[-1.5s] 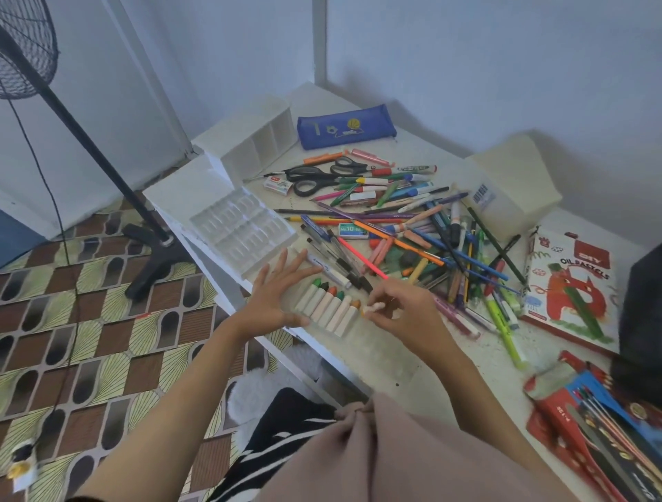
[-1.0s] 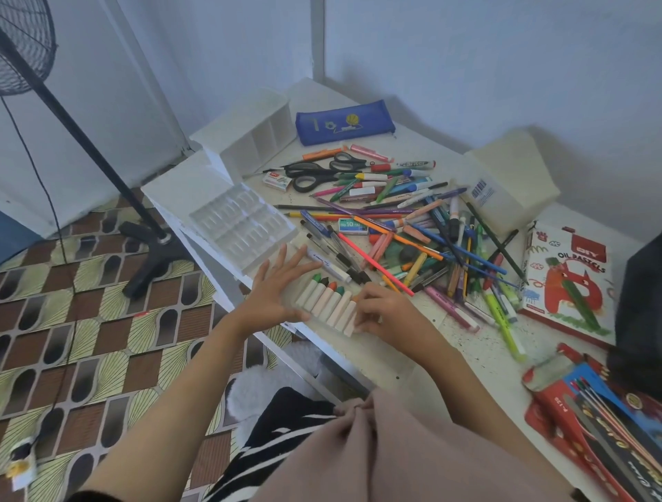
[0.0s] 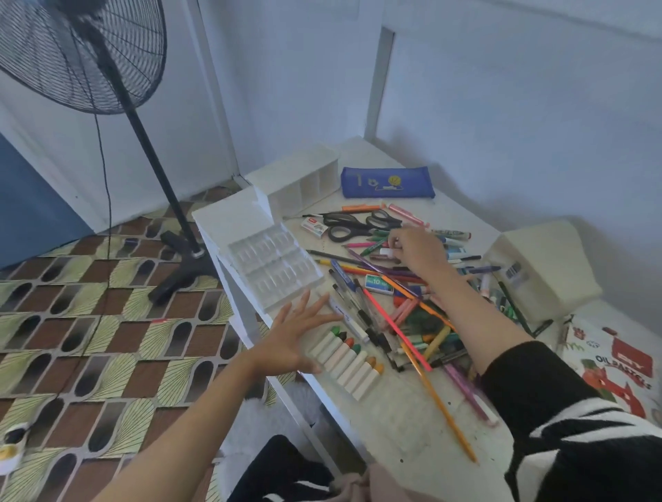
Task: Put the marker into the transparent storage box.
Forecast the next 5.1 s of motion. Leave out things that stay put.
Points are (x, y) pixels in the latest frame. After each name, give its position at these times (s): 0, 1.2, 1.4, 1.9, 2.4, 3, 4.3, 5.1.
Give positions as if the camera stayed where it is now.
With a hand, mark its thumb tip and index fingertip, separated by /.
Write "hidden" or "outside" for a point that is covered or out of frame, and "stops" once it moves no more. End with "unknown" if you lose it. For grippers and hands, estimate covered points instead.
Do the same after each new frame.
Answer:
paint tube with brown cap: (387, 252) (372, 396) (369, 396) (374, 389) stops
paint tube with red cap: hidden hidden hidden (396, 245) (400, 245) (424, 342) (381, 398) (382, 397)
right hand: (392, 248)/(391, 247) (384, 399)/(372, 397) (380, 397)/(376, 397) (416, 257)/(406, 253) (399, 243)/(400, 244) (412, 338)/(422, 336) (383, 408)/(383, 390) (438, 265)/(433, 245)

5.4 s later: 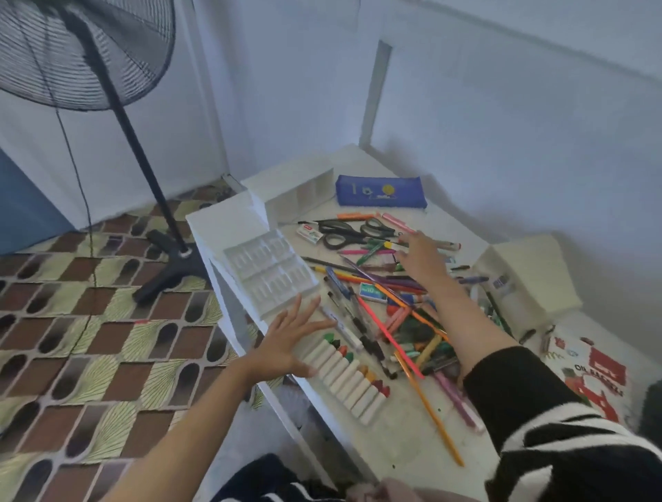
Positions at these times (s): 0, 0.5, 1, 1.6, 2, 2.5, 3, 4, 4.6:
paint tube with yellow cap: (396, 246) (401, 257) (410, 380) (380, 419) (383, 409) stops
paint tube with blue cap: hidden hidden hidden hidden hidden hidden hidden (442, 268) (440, 356)
right hand: (399, 249)/(399, 238) (401, 253)/(402, 248) (407, 376)/(417, 374) (378, 438)/(382, 415) (381, 422)/(378, 403) (385, 383)/(390, 385) (450, 278)/(442, 275) (461, 267)/(448, 261) (444, 363)/(447, 352)

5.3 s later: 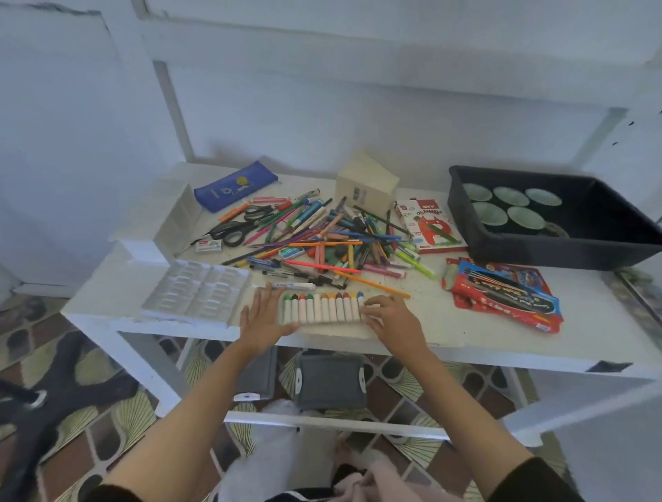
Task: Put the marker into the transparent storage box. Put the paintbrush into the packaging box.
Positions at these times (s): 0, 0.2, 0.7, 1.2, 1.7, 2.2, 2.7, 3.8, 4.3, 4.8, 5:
clear plastic tray of paint tubes: (326, 309) (326, 309) (326, 309) (326, 309) (326, 309) (326, 309) (326, 309) (328, 308) (328, 308) (336, 306) (343, 306)
paint tube with ochre cap: (332, 308) (332, 308) (332, 308) (332, 308) (332, 308) (332, 308) (332, 308) (332, 308) (332, 307) (340, 307) (346, 306)
paint tube with brown cap: (340, 308) (340, 308) (340, 308) (340, 308) (340, 308) (340, 308) (340, 308) (340, 308) (340, 307) (348, 306) (354, 306)
paint tube with red cap: (348, 307) (348, 307) (348, 307) (348, 307) (348, 307) (348, 307) (348, 307) (348, 307) (348, 307) (355, 306) (362, 306)
paint tube with dark blue cap: hidden hidden hidden hidden (314, 200) (320, 195) (367, 273) (368, 303) (369, 306) (370, 304) (376, 303)
left hand: (298, 321)/(285, 285) (298, 321)/(284, 284) (301, 318)/(277, 281) (306, 312)/(284, 280) (306, 306)/(284, 278) (302, 313)/(286, 277) (301, 320)/(285, 282) (298, 320)/(282, 284) (300, 321)/(286, 279) (343, 323)/(335, 281) (351, 322)/(343, 286)
right hand: (366, 314)/(361, 307) (364, 313)/(359, 304) (353, 270)/(353, 271) (327, 202)/(320, 200) (316, 195)/(309, 196) (320, 193)/(320, 193) (362, 272)/(368, 268) (374, 321)/(374, 297) (389, 313)/(382, 310) (407, 306)/(398, 302) (461, 285)/(460, 271)

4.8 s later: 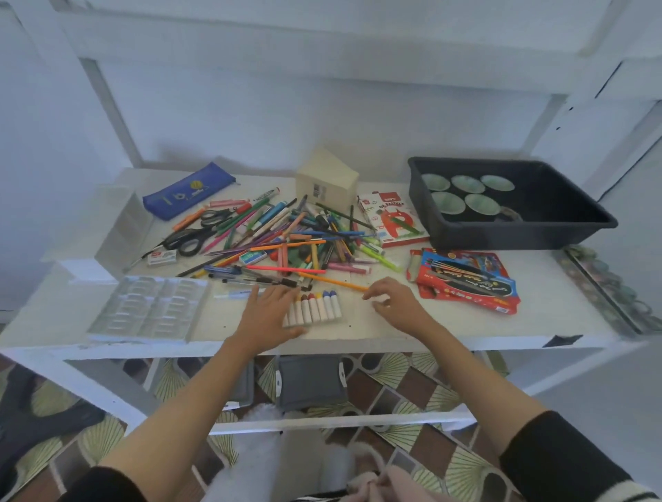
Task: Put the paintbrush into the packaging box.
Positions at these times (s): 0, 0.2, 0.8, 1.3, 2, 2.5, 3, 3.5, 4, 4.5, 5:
clear plastic tray of paint tubes: (302, 309) (309, 309) (353, 282) (352, 284) (361, 252) (342, 225) hidden hidden hidden hidden hidden
paint tube with ochre cap: (306, 309) (312, 309) (346, 283) (342, 285) hidden hidden hidden hidden hidden hidden hidden
paint tube with brown cap: (314, 308) (320, 308) (355, 283) (349, 284) hidden hidden hidden hidden hidden hidden hidden
paint tube with red cap: (322, 307) (328, 306) (362, 281) (357, 284) hidden hidden hidden hidden hidden hidden hidden
paint tube with yellow cap: (326, 306) (332, 305) (369, 281) (365, 283) hidden hidden hidden hidden hidden hidden hidden
paint tube with blue cap: (330, 305) (336, 304) (377, 279) (373, 281) hidden hidden hidden hidden hidden hidden hidden
paint tube with dark blue cap: (336, 304) (342, 303) (388, 277) (383, 279) hidden hidden hidden hidden hidden hidden hidden
red and blue paint packaging box: (465, 281) (469, 280) (429, 279) (419, 280) (402, 288) (365, 279) (303, 274) (265, 281) (272, 286) stops
blue paintbrush: hidden hidden hidden hidden hidden hidden hidden hidden (325, 227) (308, 167) (278, 212)
left hand: (310, 327)/(300, 284) (317, 325)/(308, 288) (358, 301)/(350, 261) (359, 300)/(357, 261) (372, 273)/(358, 206) (336, 223)/(342, 193) (302, 228)/(293, 204) (254, 250)/(256, 233) (271, 251)/(260, 231) (272, 253)/(258, 243) (277, 255)/(264, 234)
right hand: (373, 302)/(363, 300) (425, 276)/(423, 263) (421, 296)/(416, 250) (414, 299)/(406, 253) (388, 293)/(396, 243) (348, 277)/(367, 227) (293, 264)/(316, 214) (341, 242)/(327, 236) (327, 234)/(324, 233) (313, 156)/(313, 151) (274, 205)/(274, 205)

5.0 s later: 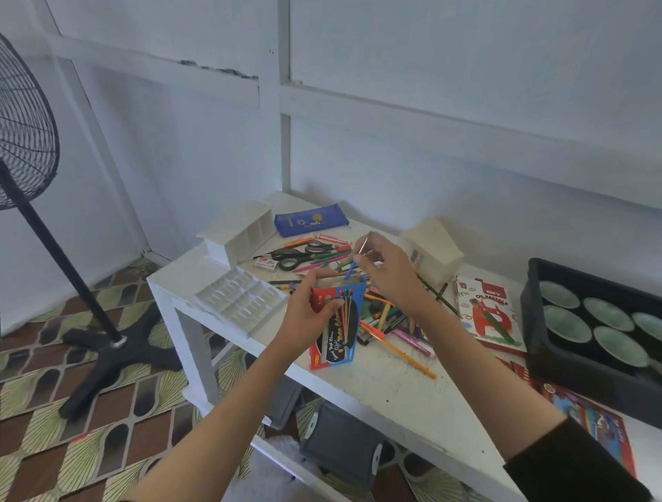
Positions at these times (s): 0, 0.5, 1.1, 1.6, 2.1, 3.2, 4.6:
red and blue paint packaging box: (336, 325) (335, 327) (335, 329) (335, 327) (341, 319) (409, 334) outside
blue paintbrush: (356, 260) (352, 262) (347, 278) hidden hidden hidden hidden
left hand: (341, 296)/(337, 274) (341, 297)/(336, 277) (342, 299)/(336, 276) (339, 300)/(324, 275) (335, 277)/(339, 284) (399, 296)/(408, 288) (582, 449)/(573, 423)
right hand: (355, 253)/(354, 253) (349, 260)/(361, 242) (358, 267)/(350, 265) (356, 265)/(347, 261) (359, 269)/(345, 269) (394, 340)/(456, 309) outside

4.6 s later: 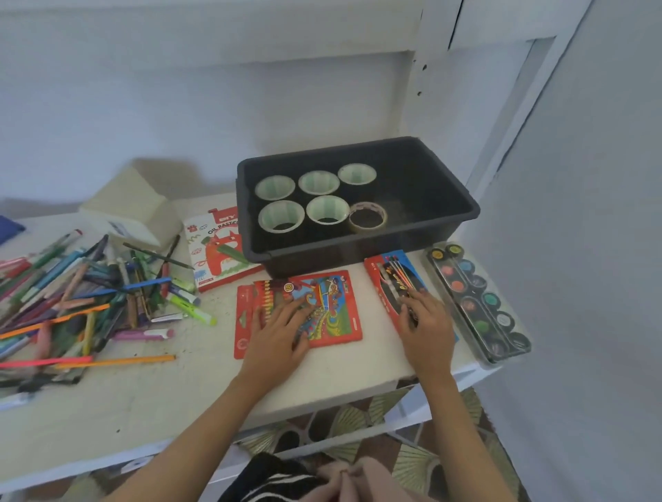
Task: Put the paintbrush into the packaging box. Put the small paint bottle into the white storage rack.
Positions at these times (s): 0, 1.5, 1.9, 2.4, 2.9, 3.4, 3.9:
left hand: (310, 331)/(312, 304) outside outside outside outside outside outside
right hand: (405, 309)/(404, 300) (4, 369)/outside (9, 354)/outside outside outside outside outside/(13, 252)

